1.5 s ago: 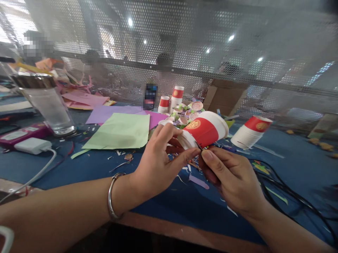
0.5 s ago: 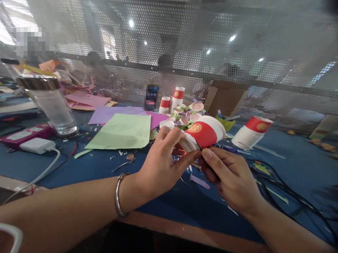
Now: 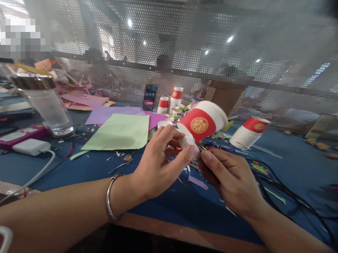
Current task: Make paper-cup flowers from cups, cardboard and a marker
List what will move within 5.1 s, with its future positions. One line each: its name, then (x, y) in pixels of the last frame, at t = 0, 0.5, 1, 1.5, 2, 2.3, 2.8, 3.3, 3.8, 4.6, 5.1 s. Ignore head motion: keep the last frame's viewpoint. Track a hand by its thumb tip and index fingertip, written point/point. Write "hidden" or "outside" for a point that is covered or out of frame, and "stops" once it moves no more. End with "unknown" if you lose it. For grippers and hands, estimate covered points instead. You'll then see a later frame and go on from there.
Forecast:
red and white paper cup: (202, 124) (201, 129) (200, 125) (214, 132) (214, 131) (212, 131) (210, 131) (204, 127) (200, 130) (192, 148) (192, 148)
white round cup base: hidden hidden (182, 138) (187, 144) (185, 146) (185, 145) (184, 143) (183, 143) (183, 143) (171, 130) (171, 134)
small dark snips: (202, 150) (201, 152) (201, 154) (204, 158) (203, 158) (202, 157) (203, 156) (202, 156) (200, 155) (202, 149) (201, 150)
left hand: (197, 150)/(188, 143) (195, 148)/(183, 135) (192, 146)/(181, 130) (195, 156)/(186, 138) (194, 154)/(183, 138) (192, 152)/(181, 138) (192, 150)/(186, 135) (194, 149)/(186, 135) (193, 150)/(185, 136) (166, 128)/(169, 117) (165, 126)/(176, 123)
right hand: (200, 152)/(204, 175) (203, 151)/(203, 170) (200, 149)/(198, 169) (202, 151)/(198, 166) (201, 150)/(197, 167) (199, 147)/(195, 165) (201, 146)/(195, 166) (200, 146)/(196, 166) (197, 148)/(200, 169) (202, 146)/(199, 163) (202, 144)/(203, 159)

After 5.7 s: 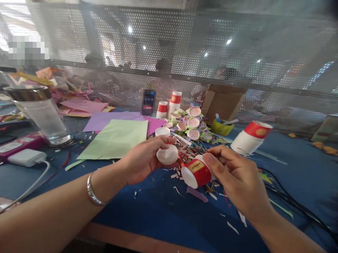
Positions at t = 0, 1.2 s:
white round cup base: (167, 155) (164, 174)
left hand: (171, 146)/(176, 142) (177, 174)/(186, 165)

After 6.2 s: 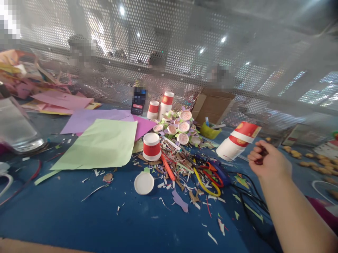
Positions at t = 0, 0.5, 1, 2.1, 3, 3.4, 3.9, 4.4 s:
red and white paper cup: (152, 147) (153, 147) (156, 138) (179, 161) (179, 144) stops
small dark snips: hidden hidden hidden (194, 159) (179, 163) (179, 163) (178, 163) (184, 172)

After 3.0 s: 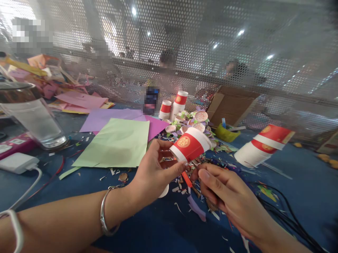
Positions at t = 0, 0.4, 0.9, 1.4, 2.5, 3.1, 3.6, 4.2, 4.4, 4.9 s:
red and white paper cup: (191, 145) (190, 145) (191, 148) (190, 147) (189, 146) (186, 143) (188, 146) (188, 147) (188, 147) (196, 155)
small dark snips: (199, 169) (198, 169) (198, 169) (205, 180) (205, 183) (206, 180) (204, 180) (206, 181) (205, 181) (206, 185)
left hand: (189, 162)/(173, 150) (189, 163)/(173, 150) (188, 166)/(177, 150) (187, 163)/(174, 150) (186, 166)/(178, 151) (185, 162)/(174, 147) (186, 165)/(176, 149) (189, 163)/(176, 148) (187, 162)/(176, 149) (188, 172)/(186, 154)

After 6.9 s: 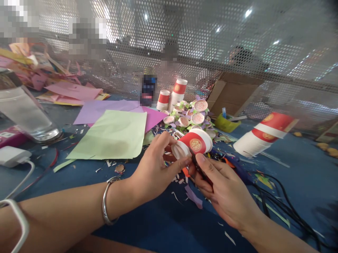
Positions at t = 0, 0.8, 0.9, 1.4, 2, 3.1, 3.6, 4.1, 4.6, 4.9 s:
red and white paper cup: (193, 144) (195, 146) (196, 144) (193, 142) (197, 145) (199, 150) (201, 151) (202, 150) (201, 151) (199, 153)
small dark snips: (200, 169) (201, 170) (201, 168) (198, 168) (200, 170) (199, 176) (202, 178) (203, 176) (201, 177) (200, 176)
left hand: (190, 160)/(179, 152) (189, 163)/(184, 153) (191, 159)/(181, 148) (189, 153)/(176, 149) (189, 162)/(183, 153) (194, 165)/(182, 156) (193, 172)/(187, 157) (190, 154)/(181, 148) (195, 164)/(180, 154) (193, 161)/(180, 155)
right hand: (195, 154)/(191, 175) (197, 155)/(193, 178) (197, 153)/(194, 176) (194, 155)/(193, 175) (196, 157)/(199, 179) (198, 163)/(193, 180) (200, 165)/(196, 187) (201, 162)/(196, 183) (199, 167)/(197, 187) (199, 165)/(196, 185)

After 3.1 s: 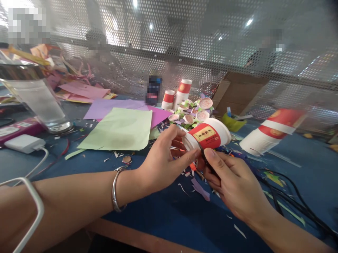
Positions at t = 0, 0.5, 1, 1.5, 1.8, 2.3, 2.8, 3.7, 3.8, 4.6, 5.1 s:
left hand: (202, 151)/(190, 144) (201, 158)/(195, 144) (199, 139)/(188, 137) (204, 147)/(188, 141) (202, 147)/(188, 144) (201, 147)/(189, 144) (201, 147)/(187, 142) (198, 158)/(194, 145) (203, 153)/(189, 135) (204, 153)/(188, 144) (198, 161)/(195, 146)
right hand: (206, 148)/(201, 168) (208, 150)/(204, 174) (209, 148)/(204, 171) (208, 151)/(205, 174) (207, 150)/(204, 172) (208, 151)/(206, 173) (205, 149)/(204, 171) (209, 152)/(207, 176) (210, 151)/(206, 175) (206, 154)/(205, 178) (209, 156)/(209, 181)

